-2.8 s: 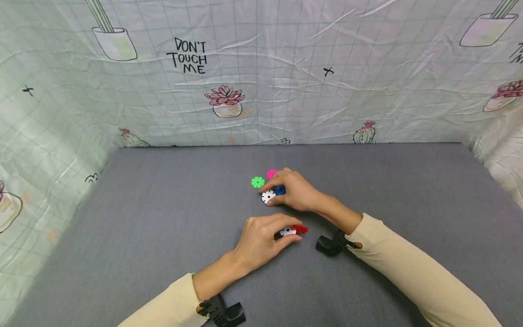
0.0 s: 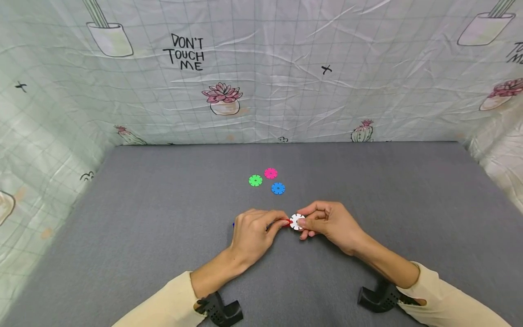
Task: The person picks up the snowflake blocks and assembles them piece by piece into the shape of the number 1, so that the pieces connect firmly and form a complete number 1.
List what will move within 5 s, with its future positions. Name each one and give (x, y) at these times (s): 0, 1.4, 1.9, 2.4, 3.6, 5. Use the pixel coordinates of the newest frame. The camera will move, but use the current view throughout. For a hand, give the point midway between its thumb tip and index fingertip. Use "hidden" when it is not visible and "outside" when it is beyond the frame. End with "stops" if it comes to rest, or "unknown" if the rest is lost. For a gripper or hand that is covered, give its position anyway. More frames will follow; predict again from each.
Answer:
white snowflake block: (297, 222) (293, 220) (292, 219) (289, 221) stops
right hand: (297, 220) (294, 219) (296, 217) (294, 218) (286, 187) (282, 188)

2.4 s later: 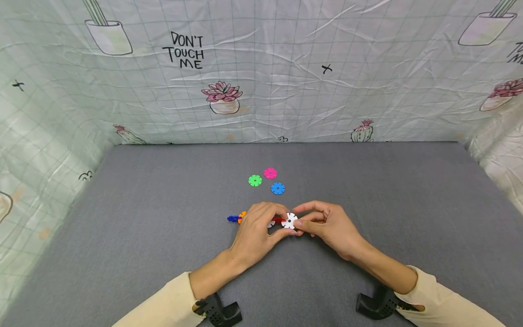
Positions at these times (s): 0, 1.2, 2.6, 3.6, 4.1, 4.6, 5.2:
blue snowflake block: (278, 188) (278, 188) (282, 188) (303, 209) (300, 217) (298, 219) (296, 221)
right hand: (293, 218) (285, 187) (282, 188) (301, 209) (300, 217) (297, 219) (293, 221)

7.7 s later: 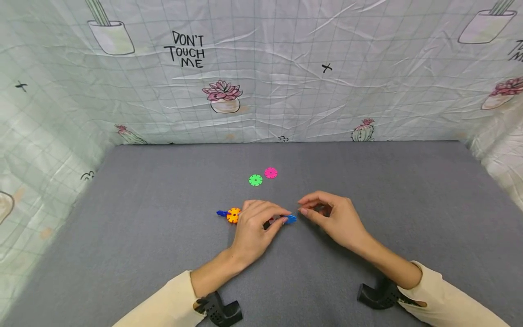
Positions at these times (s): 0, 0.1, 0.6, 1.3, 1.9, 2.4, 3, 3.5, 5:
pink snowflake block: (271, 173) (271, 173) (271, 173) (271, 174) (276, 174) (285, 179) (298, 199) (300, 211) (293, 215)
right hand: (299, 208) (299, 201) (275, 178) (267, 172) (269, 173) (279, 178) (296, 196) (299, 208) (292, 214)

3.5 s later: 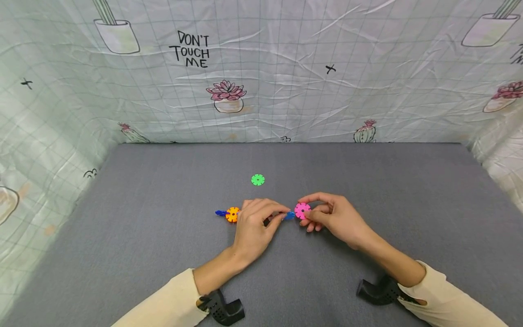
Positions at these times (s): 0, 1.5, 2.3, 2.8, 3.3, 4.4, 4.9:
blue snowflake block: (288, 215) (285, 216) (284, 215) (279, 214) stops
pink snowflake block: (302, 211) (296, 215) (293, 213) (291, 213) stops
right hand: (301, 208) (295, 214) (292, 212) (294, 208) (294, 209) (299, 196) (269, 174)

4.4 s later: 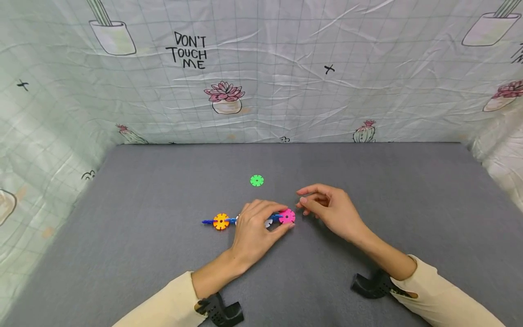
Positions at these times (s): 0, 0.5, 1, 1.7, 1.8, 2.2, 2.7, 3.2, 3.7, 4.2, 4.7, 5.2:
green snowflake block: (257, 181) (257, 181) (257, 181) (266, 178) (268, 179) (284, 183) (299, 198) (304, 210) (300, 217) (298, 218) (298, 214) (301, 210)
left hand: (290, 218) (289, 218) (289, 217) (289, 217) (288, 217) (288, 218) (288, 218) (288, 218) (288, 218) (289, 220) (289, 218) (273, 203)
right hand: (298, 198) (267, 175) (254, 181) (260, 178) (263, 177) (281, 182) (299, 198) (303, 211) (299, 217) (296, 218) (296, 216) (298, 211)

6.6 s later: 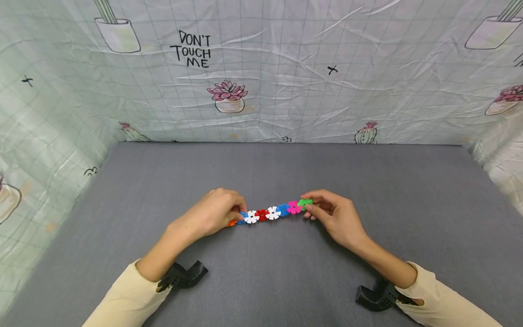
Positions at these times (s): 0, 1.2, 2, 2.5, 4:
multicolored snowflake block chain: (259, 215) (276, 200) (279, 205) (278, 208) (278, 210)
white snowflake block: (273, 213) (284, 187) (280, 189) (276, 194) (277, 196)
blue snowflake block: (284, 210) (290, 178) (280, 179) (275, 184) (276, 188)
pink snowflake block: (294, 207) (296, 169) (281, 170) (275, 176) (277, 181)
green snowflake block: (306, 203) (301, 160) (284, 160) (277, 166) (277, 172)
left hand: (243, 218) (265, 216) (275, 221) stops
right hand: (303, 204) (298, 163) (280, 160) (273, 166) (275, 172)

